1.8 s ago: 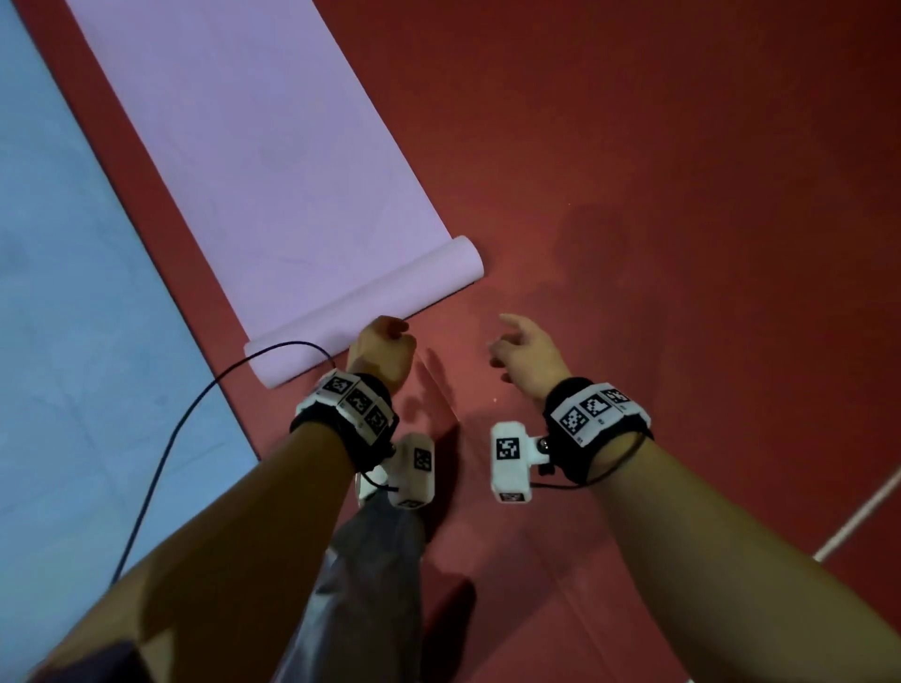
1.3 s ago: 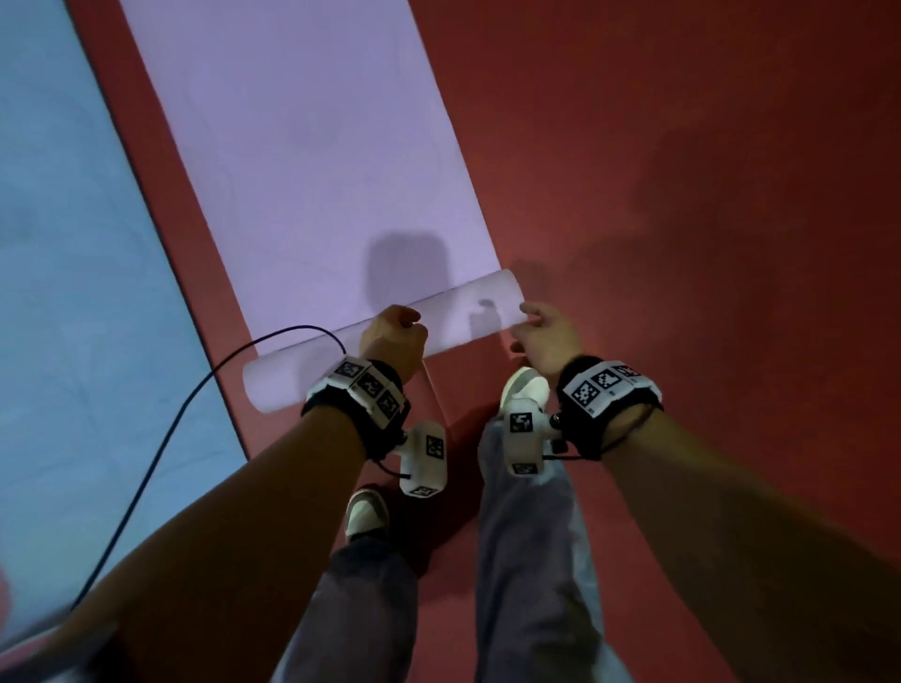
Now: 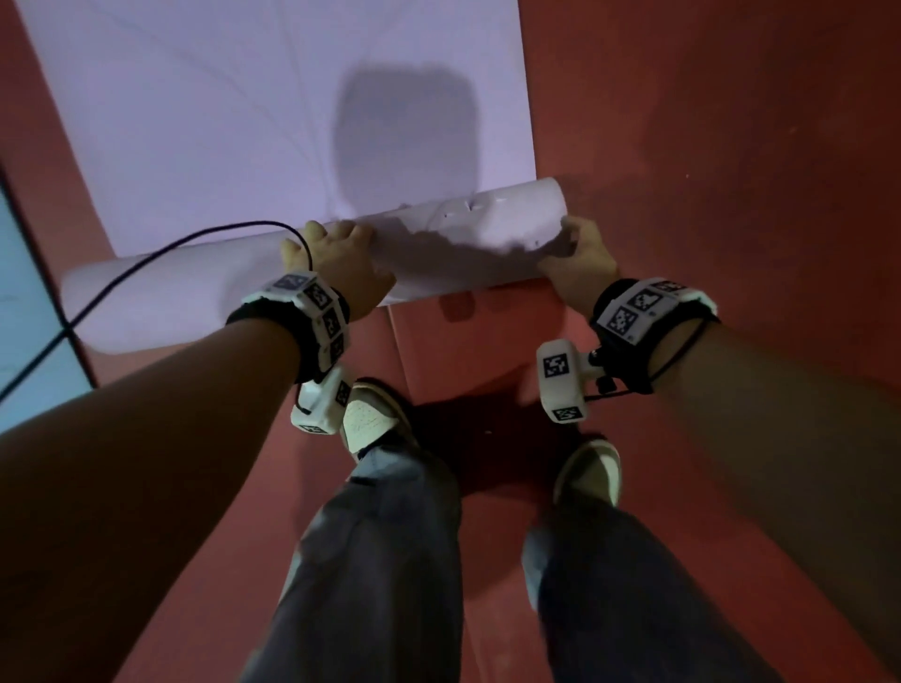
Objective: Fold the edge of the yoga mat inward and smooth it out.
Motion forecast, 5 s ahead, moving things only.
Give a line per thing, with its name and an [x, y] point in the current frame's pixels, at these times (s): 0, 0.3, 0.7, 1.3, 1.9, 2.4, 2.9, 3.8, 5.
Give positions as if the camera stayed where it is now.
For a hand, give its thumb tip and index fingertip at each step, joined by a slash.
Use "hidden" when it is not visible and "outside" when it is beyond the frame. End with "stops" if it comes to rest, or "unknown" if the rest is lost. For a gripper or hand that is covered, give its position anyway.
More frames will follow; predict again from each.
lavender yoga mat: [303, 141] [320, 202] [336, 262] [326, 217] [339, 267] [339, 312] [349, 320] [348, 305] [344, 298]
left hand: [384, 271]/[370, 234] [404, 341]/[389, 293] [446, 402]/[416, 367] [446, 414]/[414, 386] [450, 442]/[439, 428] [501, 500]/[487, 450] [509, 488]/[487, 448] [494, 482]/[483, 458] [476, 468]/[461, 454]
right hand: [540, 263]/[563, 224] [547, 314]/[561, 275] [552, 368]/[555, 351] [538, 361]/[556, 325] [548, 442]/[552, 412] [533, 463]/[538, 460] [547, 456]/[561, 435] [532, 456]/[541, 443] [539, 459]/[543, 448]

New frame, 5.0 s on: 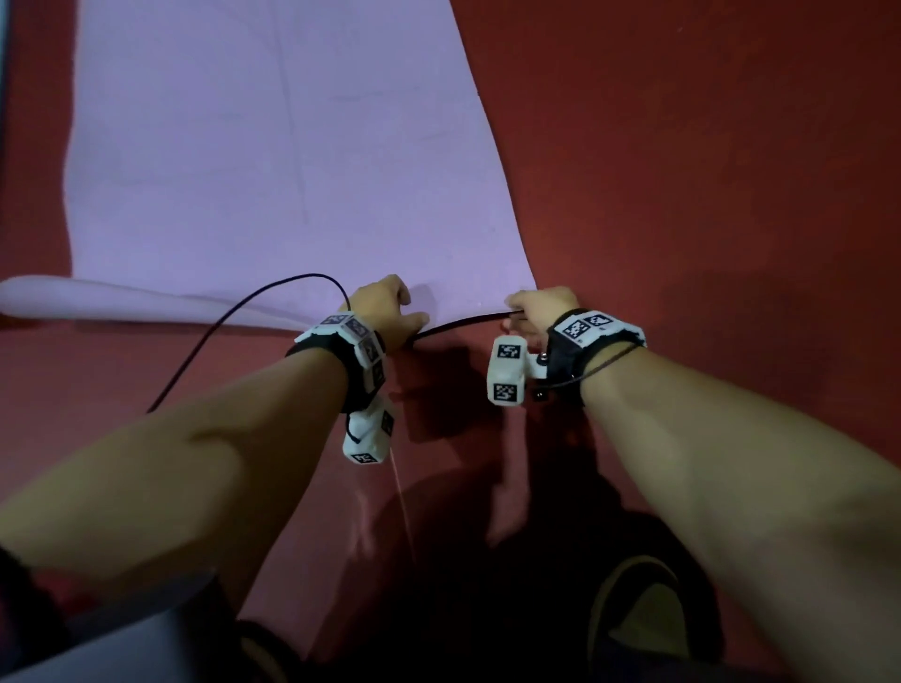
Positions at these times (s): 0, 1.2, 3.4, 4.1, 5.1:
lavender yoga mat: [289, 162] [273, 112] [283, 137] [280, 140] [285, 149]
left hand: [425, 315]/[406, 304] [343, 230]/[358, 190] [404, 274]/[402, 224] [409, 277]/[402, 226] [425, 281]/[409, 244]
right hand: [507, 301]/[514, 305] [467, 213]/[481, 201] [443, 161]/[418, 202] [455, 177]/[458, 218] [466, 188]/[489, 207]

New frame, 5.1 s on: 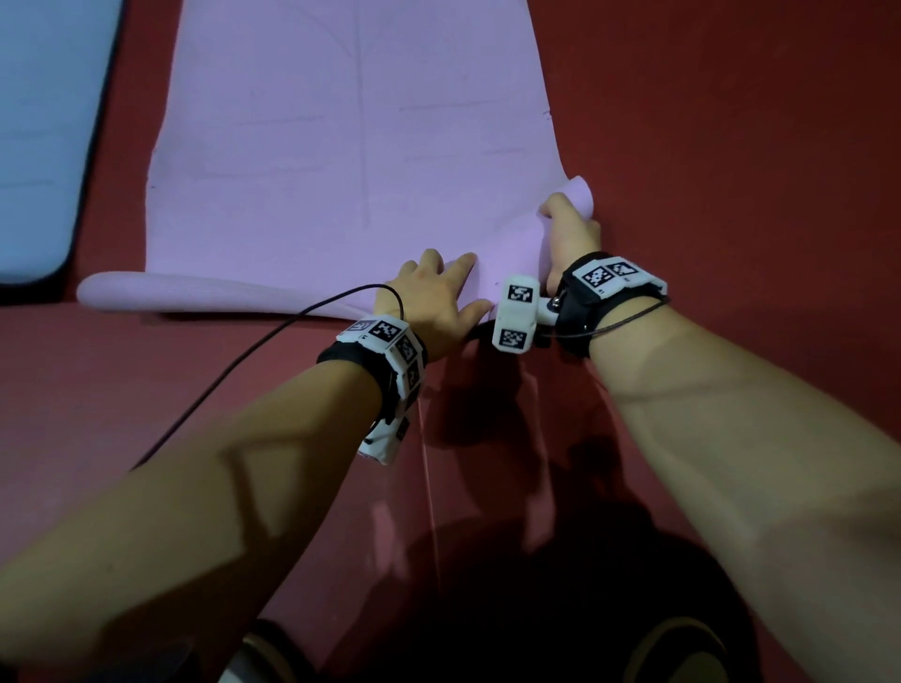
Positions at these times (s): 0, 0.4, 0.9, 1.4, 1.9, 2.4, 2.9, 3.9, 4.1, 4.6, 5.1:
lavender yoga mat: [359, 155] [357, 166] [357, 182] [353, 181] [353, 200] [359, 206] [349, 199] [334, 163] stops
left hand: [482, 297]/[469, 257] [487, 335]/[468, 309] [479, 352]/[470, 314] [344, 339]/[344, 325] [254, 363]/[194, 340] [258, 357]/[187, 332] [208, 384]/[191, 359] [192, 239]/[214, 254] [200, 230]/[214, 233] [226, 230]/[236, 240] [223, 244]/[219, 248]
right hand: [535, 206]/[554, 226] [560, 278]/[603, 264] [557, 297]/[559, 281] [413, 321]/[404, 300] [255, 362]/[245, 332] [273, 373]/[244, 337] [305, 348]/[288, 329] [309, 311]/[316, 296] [319, 324]/[321, 308] [323, 333]/[325, 318] [325, 335]/[325, 318]

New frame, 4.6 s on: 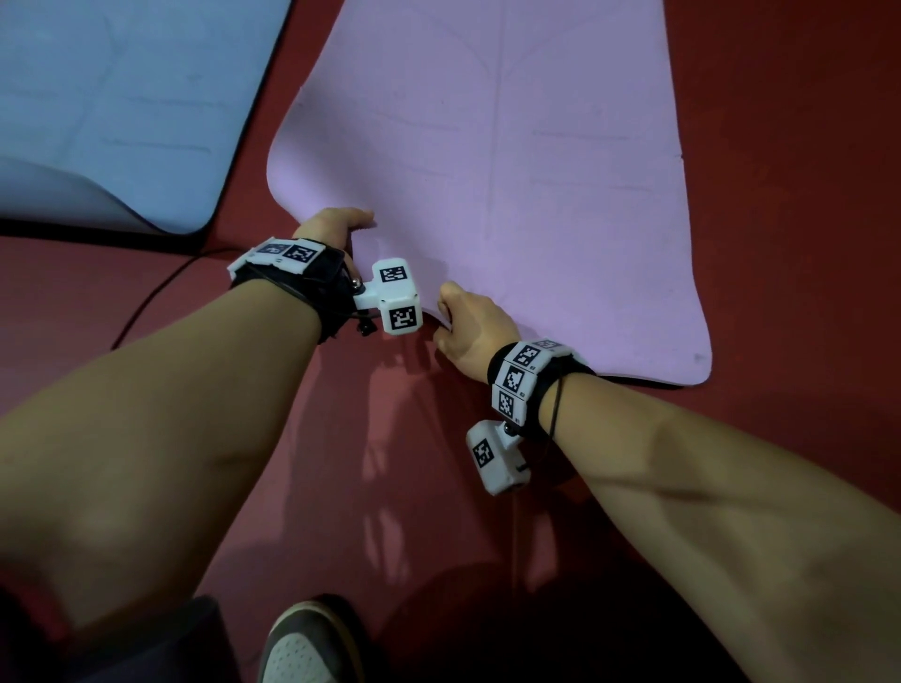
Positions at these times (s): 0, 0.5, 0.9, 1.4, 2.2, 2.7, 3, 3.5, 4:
lavender yoga mat: [500, 176] [499, 178] [498, 186] [498, 189] [494, 213] [496, 212] [503, 206] [509, 183] [513, 169]
left hand: [379, 219]/[383, 229] [372, 231]/[368, 234] [371, 217]/[364, 240] [378, 232]/[375, 246] [365, 318]/[336, 290] [411, 352]/[402, 318] [468, 329]/[459, 293] [456, 292]/[454, 264] [461, 265]/[471, 250]
right hand: [442, 330]/[448, 316] [443, 332]/[448, 317] [439, 335]/[444, 320] [438, 332]/[445, 320] [474, 369]/[463, 348] [513, 385]/[476, 333] [544, 331]/[512, 305] [538, 290]/[515, 261] [511, 309]/[520, 251]

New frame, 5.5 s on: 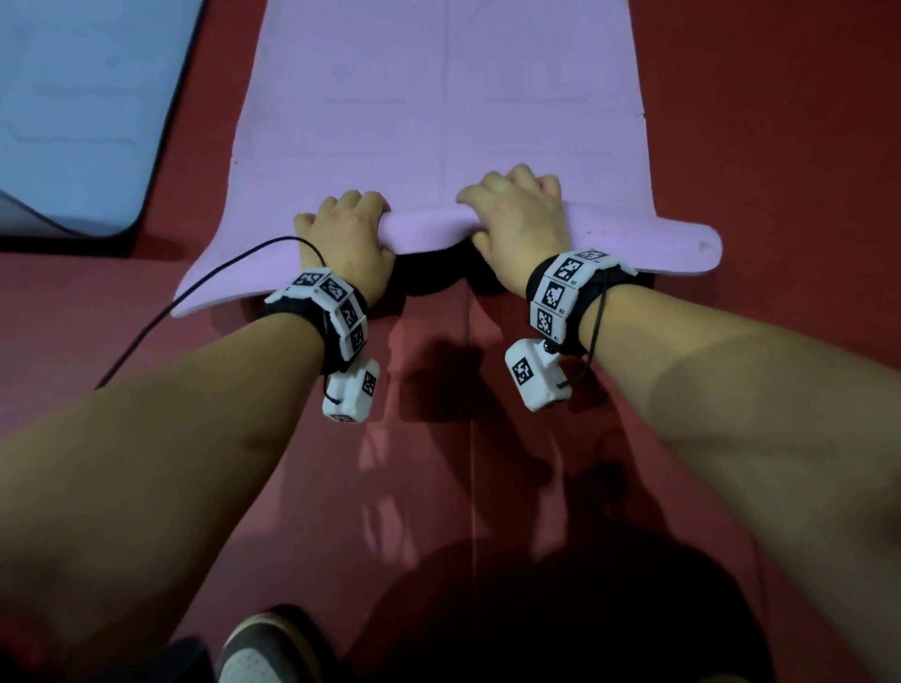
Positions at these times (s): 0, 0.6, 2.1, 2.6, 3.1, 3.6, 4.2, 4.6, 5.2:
lavender yoga mat: [443, 141] [442, 174] [441, 179] [386, 21] stops
left hand: [375, 246]/[379, 221] [424, 327]/[402, 308] [386, 326]/[385, 317] [462, 47]/[415, 51] unknown
right hand: [483, 231]/[464, 201] [462, 370]/[488, 326] [474, 327]/[477, 321] [659, 20]/[649, 40] unknown

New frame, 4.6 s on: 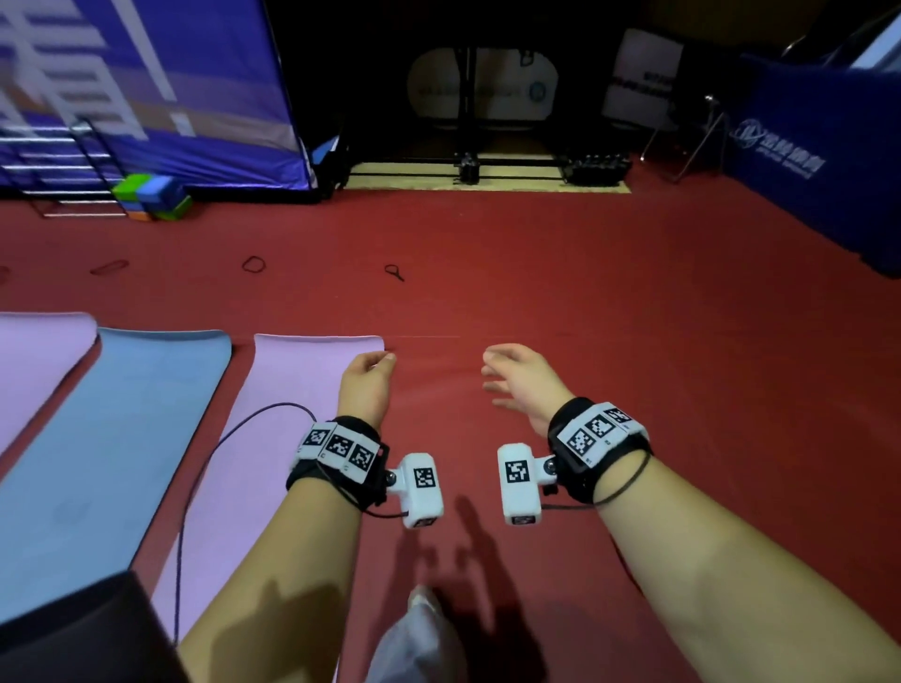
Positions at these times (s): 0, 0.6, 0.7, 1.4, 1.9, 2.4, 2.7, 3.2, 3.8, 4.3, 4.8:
lavender yoga mat: [268, 465] [268, 465] [268, 465] [268, 465] [268, 465] [268, 465] [268, 465] [268, 465] [268, 465] [322, 354] [323, 357]
left hand: [390, 355]/[391, 357] [392, 195]/[391, 196] [391, 186]/[390, 188] [316, 185]/[313, 188] [267, 203]/[264, 206] [312, 242]/[311, 249] [344, 267]/[343, 273] [367, 300]/[367, 304] [358, 324]/[356, 327] [359, 340]/[359, 343] [365, 337]/[368, 341]
right hand: [486, 354]/[483, 353] [449, 176]/[448, 177] [441, 169]/[440, 170] [330, 150]/[330, 149] [263, 162]/[263, 164] [275, 215]/[274, 209] [302, 248]/[302, 245] [330, 298]/[330, 299] [328, 325]/[328, 335] [339, 339]/[339, 346] [348, 333]/[347, 340]

